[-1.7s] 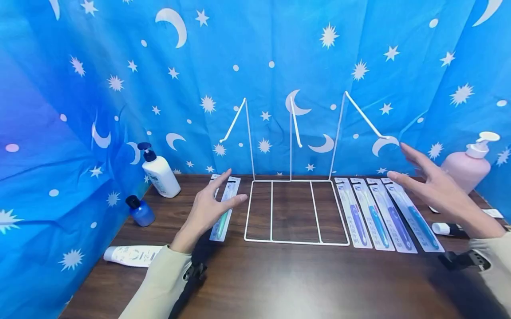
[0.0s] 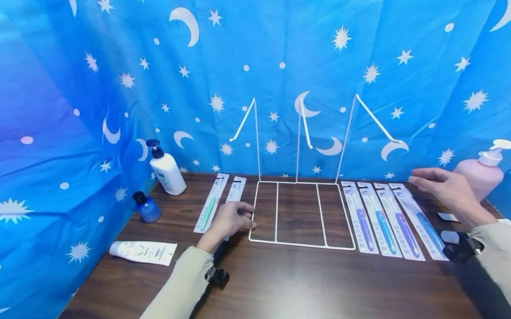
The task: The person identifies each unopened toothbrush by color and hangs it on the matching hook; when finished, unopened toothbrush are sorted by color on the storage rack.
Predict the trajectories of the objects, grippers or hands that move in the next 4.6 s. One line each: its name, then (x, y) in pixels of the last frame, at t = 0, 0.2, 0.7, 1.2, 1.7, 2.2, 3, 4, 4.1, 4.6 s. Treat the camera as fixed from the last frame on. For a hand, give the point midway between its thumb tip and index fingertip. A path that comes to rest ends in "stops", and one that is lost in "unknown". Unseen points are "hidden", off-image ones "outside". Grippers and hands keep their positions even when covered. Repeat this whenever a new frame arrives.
blue toothbrush in package: (420, 220) (420, 220) (420, 220) (418, 220) (421, 213) (420, 198) (411, 173) (408, 183) (404, 186) (389, 184)
right hand: (416, 175) (415, 181) (411, 190) (412, 194) (419, 185) (422, 168) (425, 147) (425, 158) (420, 158) (402, 162)

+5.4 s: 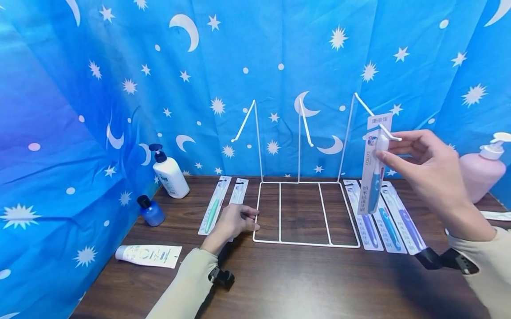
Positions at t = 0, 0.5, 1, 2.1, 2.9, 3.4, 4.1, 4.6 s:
blue toothbrush in package: (374, 166) (366, 154) (360, 147) (361, 142) stops
purple toothbrush in package: (402, 217) (402, 217) (402, 217) (402, 217) (402, 217) (402, 217) (407, 213) (410, 211)
right hand: (388, 146) (379, 134) (374, 128) (407, 147) (402, 174) (398, 185) (398, 191) (400, 188)

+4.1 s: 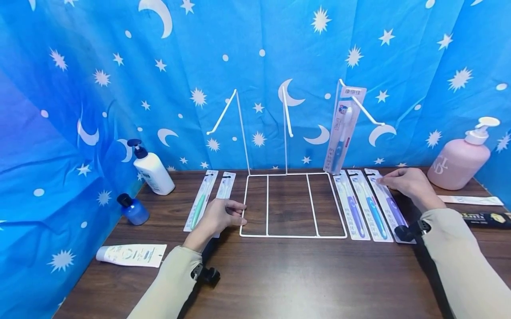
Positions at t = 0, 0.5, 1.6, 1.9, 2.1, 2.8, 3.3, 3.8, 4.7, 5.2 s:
purple toothbrush in package: (389, 205) (391, 203) (389, 170) (394, 158) (396, 153) (371, 162) (310, 181) (297, 178) (291, 161) (285, 150)
right hand: (385, 181) (388, 178) (399, 140) (408, 127) (413, 124) (390, 134) (319, 157) (304, 157) (297, 141) (293, 129)

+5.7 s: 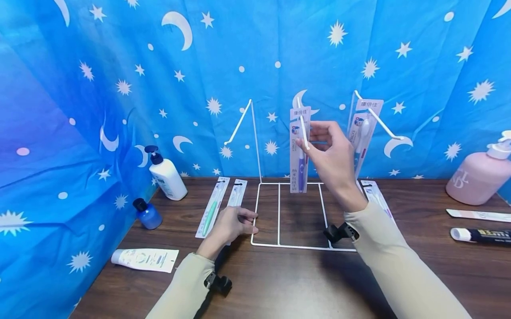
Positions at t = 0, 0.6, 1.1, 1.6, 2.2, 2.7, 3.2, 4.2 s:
blue toothbrush in package: (377, 198) (377, 198) (377, 198) (377, 198) (377, 198) (377, 198) (377, 198) (389, 215)
right hand: (308, 132) (309, 128) (315, 133) (339, 154) (384, 156) (384, 162) (384, 178) (386, 189)

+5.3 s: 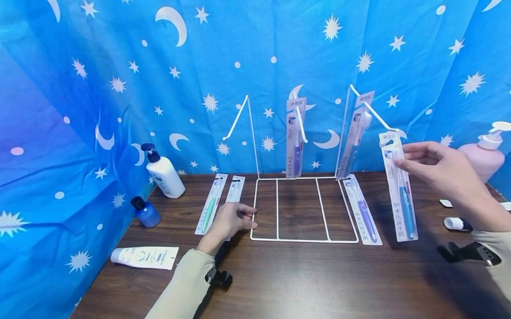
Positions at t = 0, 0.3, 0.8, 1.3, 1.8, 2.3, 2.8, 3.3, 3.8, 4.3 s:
blue toothbrush in package: (399, 186) (403, 179) (406, 169) (404, 174) (394, 178) (380, 169) (367, 155) (362, 147) stops
right hand: (403, 156) (411, 149) (421, 139) (425, 140) (407, 148) (392, 144) (380, 133) (374, 128) (376, 132) (387, 142)

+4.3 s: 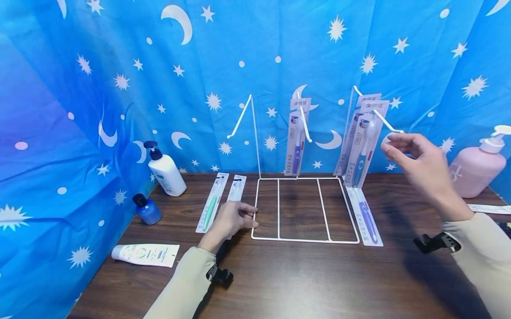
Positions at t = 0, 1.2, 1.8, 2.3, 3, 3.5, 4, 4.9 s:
purple toothbrush in package: (363, 210) (363, 211) (377, 207) (390, 194) (415, 169) (417, 166) (365, 183) (317, 186)
right hand: (389, 143) (360, 182) (373, 181) (395, 165) (434, 138) (440, 136) (380, 156) (322, 162)

